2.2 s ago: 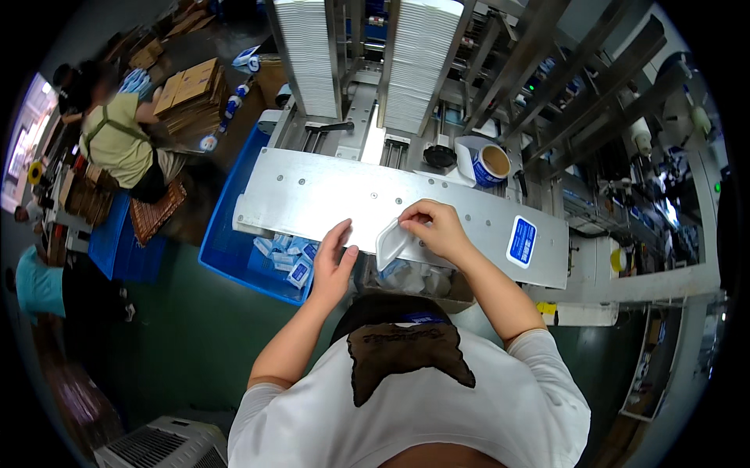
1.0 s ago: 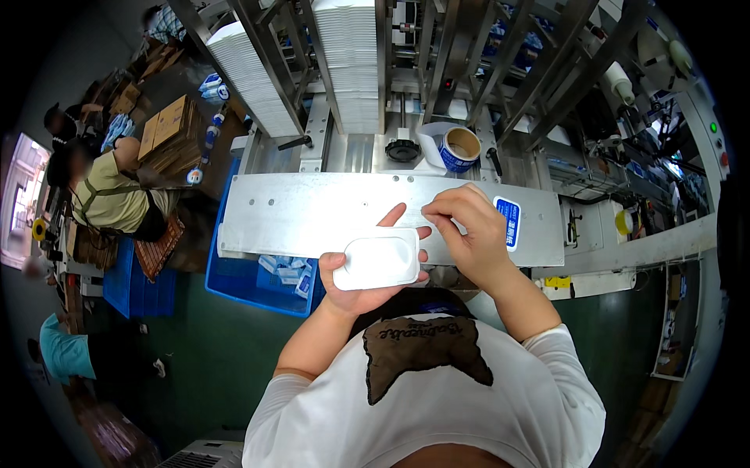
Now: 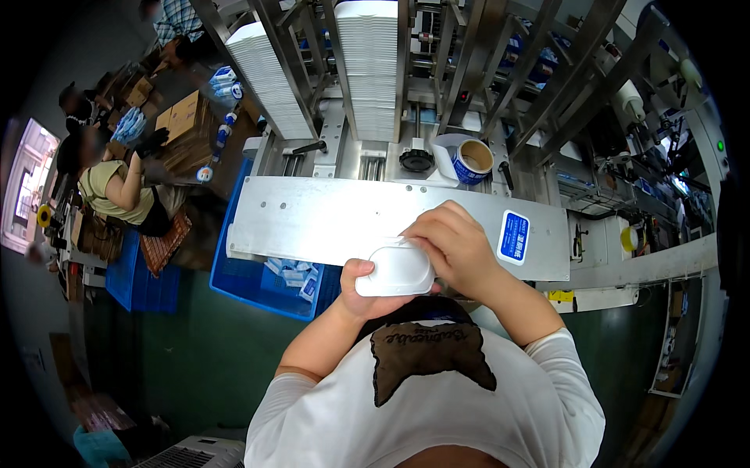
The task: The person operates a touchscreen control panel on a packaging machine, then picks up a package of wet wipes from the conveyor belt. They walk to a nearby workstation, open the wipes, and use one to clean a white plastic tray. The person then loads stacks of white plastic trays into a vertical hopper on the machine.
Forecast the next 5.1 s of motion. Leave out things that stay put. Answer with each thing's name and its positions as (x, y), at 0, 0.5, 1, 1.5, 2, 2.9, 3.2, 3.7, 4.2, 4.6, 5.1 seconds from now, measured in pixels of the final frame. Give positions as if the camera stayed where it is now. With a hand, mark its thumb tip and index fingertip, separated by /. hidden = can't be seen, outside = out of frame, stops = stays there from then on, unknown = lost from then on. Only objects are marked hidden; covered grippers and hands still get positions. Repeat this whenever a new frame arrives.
white plastic lid with blue label: (395, 270) (395, 265) (392, 266) (389, 261) (383, 257) (380, 259) (380, 259) (376, 260) (375, 263) (375, 262) (390, 252)
left hand: (363, 265)/(423, 232) (370, 262)/(424, 231) (362, 260)/(424, 218) (342, 257)/(406, 225) (335, 258)/(399, 222) (335, 257)/(392, 221) (333, 258)/(390, 222) (328, 260)/(387, 222) (328, 264)/(387, 229) (329, 261)/(388, 227) (344, 238)/(409, 216)
right hand: (422, 237)/(420, 229) (432, 229)/(428, 219) (437, 221)/(433, 212) (447, 238)/(445, 231) (456, 233)/(457, 226) (426, 272)/(425, 264) (435, 265)/(433, 257) (433, 262)/(431, 255) (426, 265)/(425, 258) (432, 249)/(434, 242) (472, 229)/(469, 221)

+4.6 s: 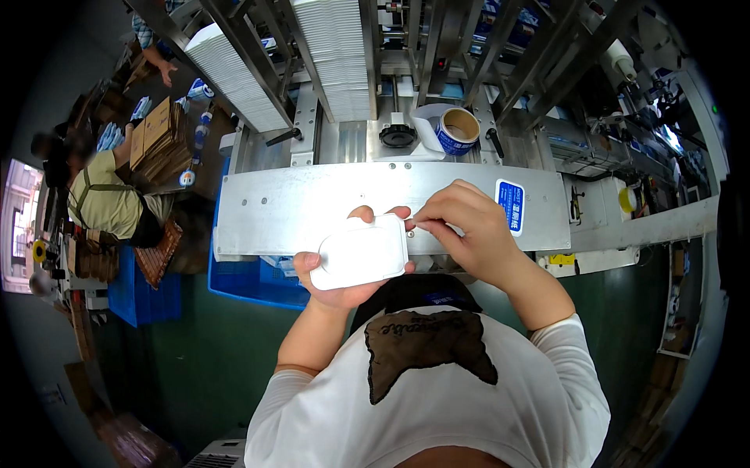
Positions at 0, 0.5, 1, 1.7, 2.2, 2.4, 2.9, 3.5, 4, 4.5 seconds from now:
white plastic lid with blue label: (360, 253) (376, 239) (450, 205) (473, 192) (489, 190) (494, 201) (505, 210) (506, 212) (500, 143) (540, 163)
left hand: (310, 258)/(370, 213) (323, 231)/(393, 197) (442, 204)/(442, 200) (473, 205)/(457, 180) (489, 206)/(471, 183) (488, 211)/(475, 195) (492, 226)/(483, 210) (503, 218)/(492, 191) (460, 260)/(436, 247) (413, 376)/(394, 376)
right hand: (421, 231)/(422, 223) (463, 205)/(459, 196) (592, 217)/(594, 205) (717, 223)/(720, 229) (713, 225)/(721, 226) (634, 210)/(639, 195) (501, 241)/(496, 187) (505, 239)/(500, 185) (493, 158)/(508, 124) (488, 159)/(496, 156)

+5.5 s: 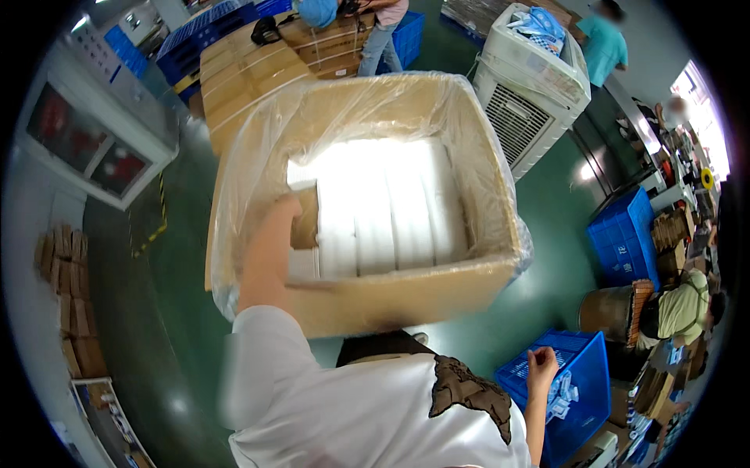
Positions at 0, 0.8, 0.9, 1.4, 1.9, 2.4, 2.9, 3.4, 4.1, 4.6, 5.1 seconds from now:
stack of white plastic lids: (301, 174) (305, 164) (305, 164) (308, 165) (306, 165) (307, 168) (305, 166) (306, 171) (576, 224) outside outside
left hand: (301, 215)/(293, 212) (320, 176)/(286, 178) (318, 177)/(286, 179) (321, 178)/(290, 180) (317, 181)/(289, 178) (325, 184)/(284, 180) (320, 183)/(283, 176) (321, 182)/(286, 166) (557, 259)/(571, 172) outside outside
right hand: (529, 355)/(535, 359) (462, 375)/(467, 376) (465, 374)/(470, 374) (451, 385)/(460, 384) (450, 393)/(459, 392) (447, 391)/(455, 390) (445, 392)/(454, 390) (444, 379)/(454, 374) (509, 403)/(537, 397) outside outside

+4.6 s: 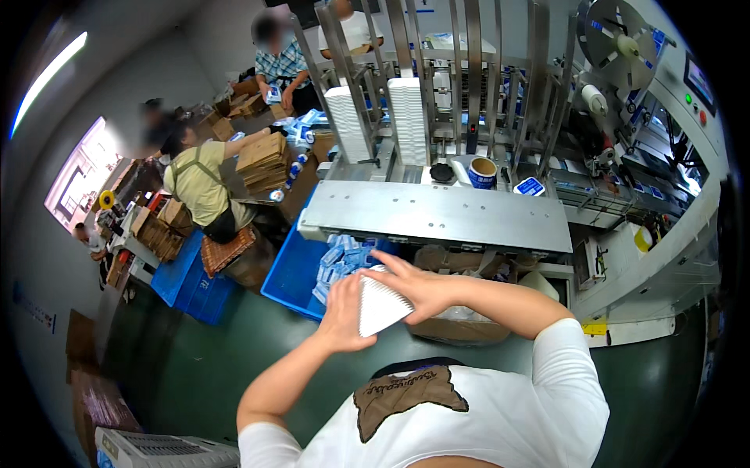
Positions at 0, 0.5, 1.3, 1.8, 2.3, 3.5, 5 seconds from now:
stack of white plastic lids: (381, 304) (411, 199) (412, 171) outside (404, 69) stops
left hand: (372, 332)/(359, 275) (398, 219)/(403, 174) (390, 225)/(372, 185) (383, 218)/(375, 192) (382, 216)/(377, 194) outside outside
right hand: (409, 319)/(366, 270) (426, 220)/(419, 176) (421, 190)/(416, 148) outside (411, 88)/(398, 54) (379, 400)/(378, 397) outside

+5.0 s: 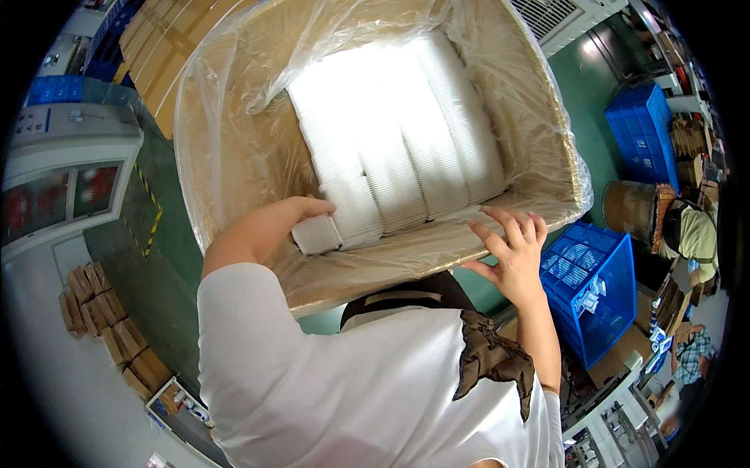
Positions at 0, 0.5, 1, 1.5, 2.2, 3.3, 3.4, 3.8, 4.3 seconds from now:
stack of white plastic lids: (316, 234) (316, 229) (314, 221) (647, 285) (585, 429) hidden hidden (645, 429) (640, 430)
left hand: (341, 215)/(326, 207) (331, 207)/(296, 194) (323, 206)/(284, 178) (637, 270)/(663, 188) (591, 371)/(607, 358) (618, 382)/(620, 385) stops
right hand: (467, 265)/(479, 226) (468, 263)/(473, 223) (463, 264)/(471, 223) (603, 308)/(624, 258) (587, 423)/(576, 451) unknown

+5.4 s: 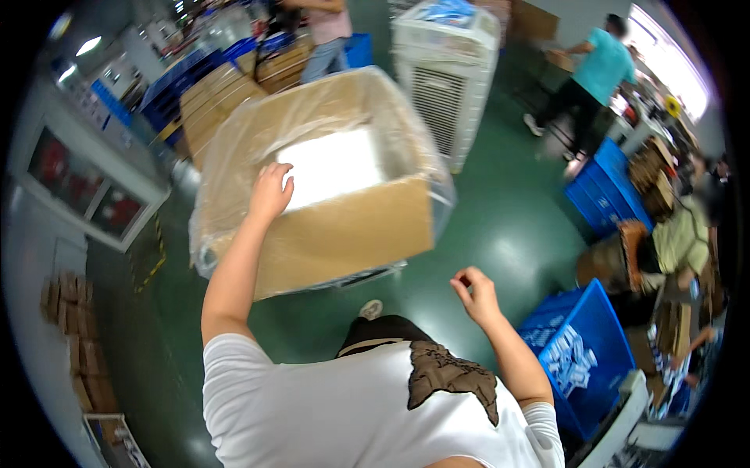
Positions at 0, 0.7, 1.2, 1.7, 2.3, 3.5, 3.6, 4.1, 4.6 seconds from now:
stack of white plastic lids: hidden (305, 247) (295, 260) (292, 256) (288, 254) (462, 192) (470, 204) (471, 217) (474, 226)
left hand: (289, 178)/(290, 167) (307, 267)/(319, 237) (290, 276)/(303, 256) (282, 274)/(291, 239) (276, 273)/(291, 239) (292, 275)/(310, 258) (292, 275)/(311, 257) (302, 274)/(318, 262) (311, 263)/(321, 254)
right hand: (451, 285)/(459, 280) (360, 233)/(368, 207) (358, 230)/(364, 208) (356, 229)/(363, 206) (356, 227)/(360, 202) (456, 206)/(472, 197) (466, 218)/(481, 211) (468, 230)/(481, 224) (470, 238)/(485, 233)

